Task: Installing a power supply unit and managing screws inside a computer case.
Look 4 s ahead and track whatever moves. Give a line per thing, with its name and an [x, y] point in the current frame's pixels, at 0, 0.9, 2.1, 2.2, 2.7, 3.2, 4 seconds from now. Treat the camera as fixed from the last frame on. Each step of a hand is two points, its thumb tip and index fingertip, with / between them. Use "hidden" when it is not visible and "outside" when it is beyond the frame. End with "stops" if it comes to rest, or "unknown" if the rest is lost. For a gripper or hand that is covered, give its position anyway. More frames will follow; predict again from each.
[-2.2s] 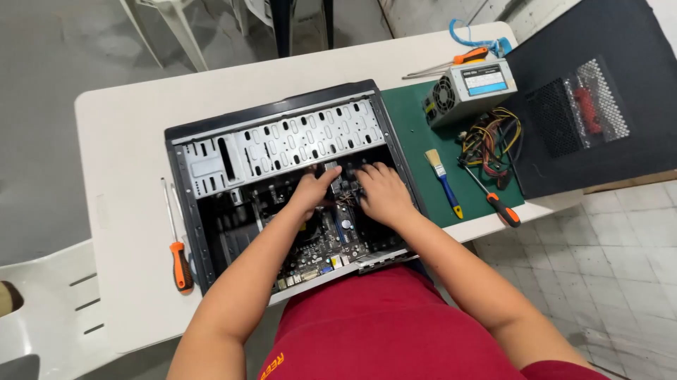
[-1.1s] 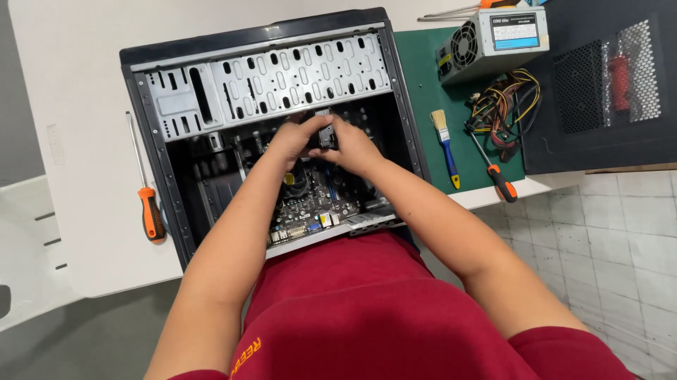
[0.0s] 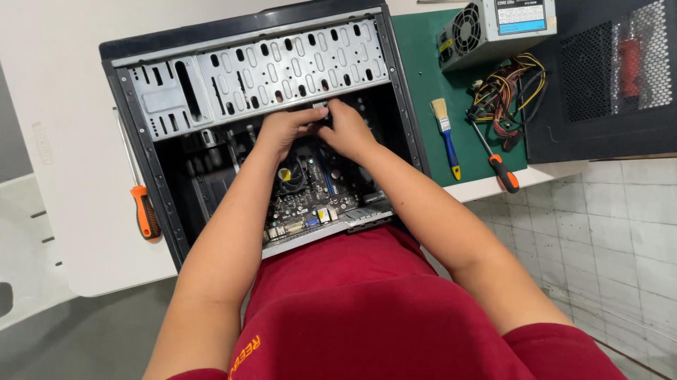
orange and black screwdriver: [496, 160] [496, 160] [496, 160] [496, 160] [490, 160] [476, 153] [538, 135]
left hand: [327, 112]/[315, 109] [327, 99]/[320, 104] [324, 93]/[305, 104] [323, 93]/[306, 104] [318, 93]/[306, 102] [311, 92]/[301, 102] [301, 102]/[295, 102]
right hand: [321, 129]/[327, 112] [317, 120]/[319, 106] [487, 109]/[487, 107] [500, 153]/[506, 150] [487, 178]/[499, 173] [465, 166]/[463, 172] [516, 148]/[503, 155]

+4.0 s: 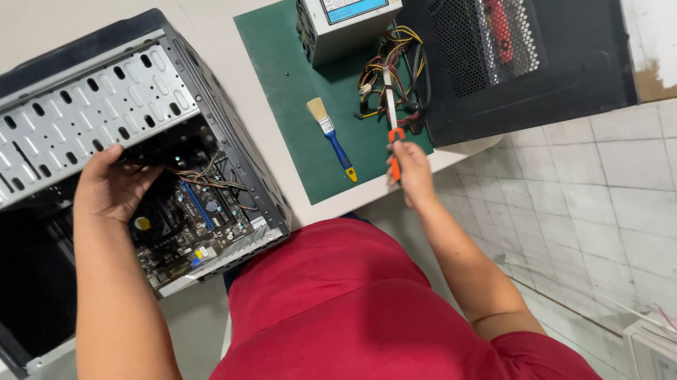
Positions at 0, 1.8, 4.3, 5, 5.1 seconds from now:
orange and black screwdriver: [395, 134] [336, 1] hidden [413, 106] [414, 104]
grey power supply unit with cables: [345, 25] [336, 27] [334, 41] stops
right hand: [397, 143]/[390, 150] [337, 41]/outside unknown

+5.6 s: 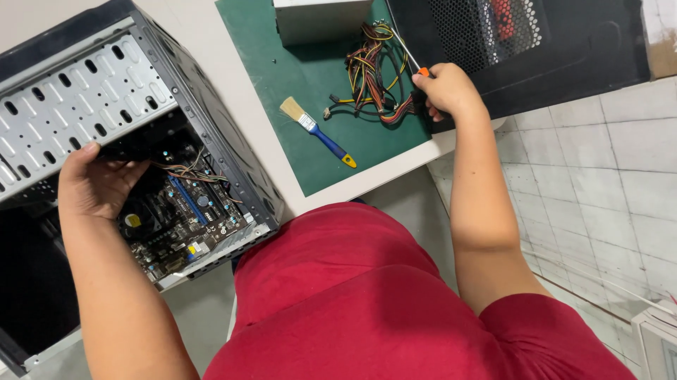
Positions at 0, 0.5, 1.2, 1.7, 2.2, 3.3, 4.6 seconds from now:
orange and black screwdriver: [422, 72] [421, 84] [417, 89] [416, 82] [423, 48] [350, 132] [350, 132]
left hand: [98, 150]/[105, 149] [98, 150]/[105, 153] [96, 149]/[103, 147] [95, 149]/[104, 145] [96, 148]/[105, 145] [104, 155]/[111, 157] [108, 161]/[112, 163]
right hand: [417, 76]/[425, 92] [415, 90]/[424, 103] [410, 96]/[417, 106] [410, 86]/[418, 100] [417, 55]/[421, 62] [396, 20]/[394, 19] [389, 29]/[392, 32]

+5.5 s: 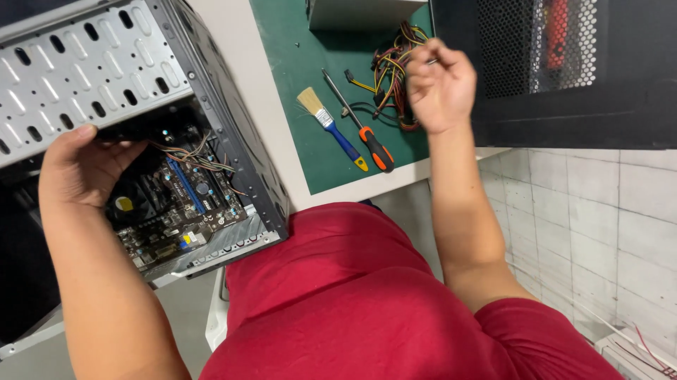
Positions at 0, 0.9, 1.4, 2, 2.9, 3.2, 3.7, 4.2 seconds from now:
small silver screws: hidden hidden hidden hidden [383, 151] [378, 156] [375, 161] [379, 166]
left hand: [94, 134]/[101, 130] [84, 138]/[94, 136] [84, 136]/[98, 129] [95, 141]/[102, 138] [91, 134]/[102, 115] [91, 132]/[103, 106] stops
right hand: [445, 52]/[436, 46] [427, 40]/[420, 31] [421, 4]/[426, 25] [448, 7]/[444, 20] [403, 118]/[361, 99] [380, 158]/[359, 107] [385, 144]/[360, 105] [389, 178]/[358, 107]

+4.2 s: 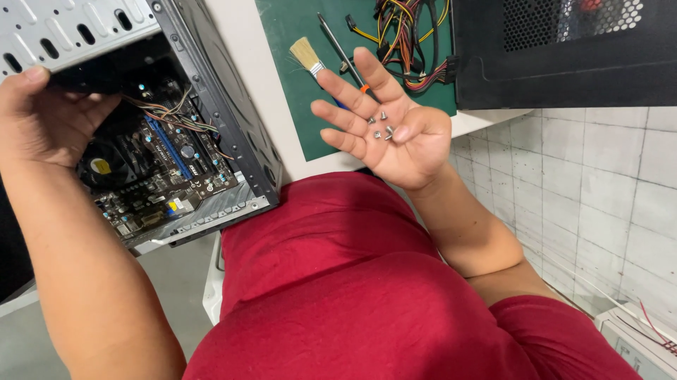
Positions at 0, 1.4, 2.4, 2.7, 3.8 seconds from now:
small silver screws: [381, 127] [379, 130] [351, 33] hidden hidden
left hand: [45, 78]/[69, 55] [44, 78]/[67, 50] [48, 82]/[66, 69] [50, 83]/[60, 83] [48, 85]/[62, 76]
right hand: [392, 141]/[358, 56] [435, 61]/[348, 60] [360, 40]/[345, 18] [353, 27]/[343, 9] [340, 14]/[322, 9]

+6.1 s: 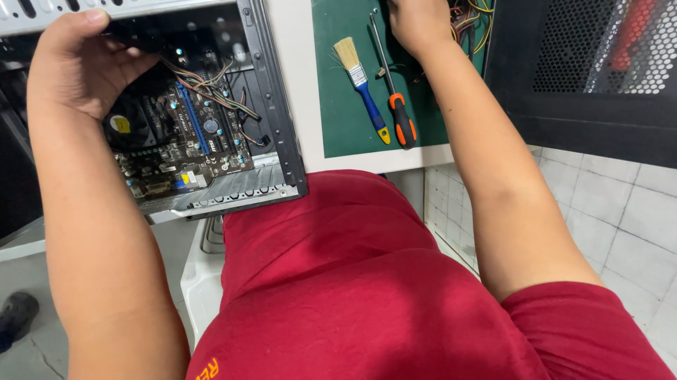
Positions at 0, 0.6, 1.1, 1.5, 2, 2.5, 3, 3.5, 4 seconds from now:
orange and black screwdriver: [396, 100] [396, 100] [396, 100] [395, 96] [381, 86] [373, 73] [375, 72] [386, 61] [306, 47]
left hand: [101, 24]/[115, 16] [97, 23]/[108, 19] [101, 23]/[111, 22] [102, 20]/[118, 17] [95, 15]/[104, 25] [97, 15]/[101, 22] [97, 16]/[106, 20] [111, 11]/[121, 8] [123, 10]/[148, 12]

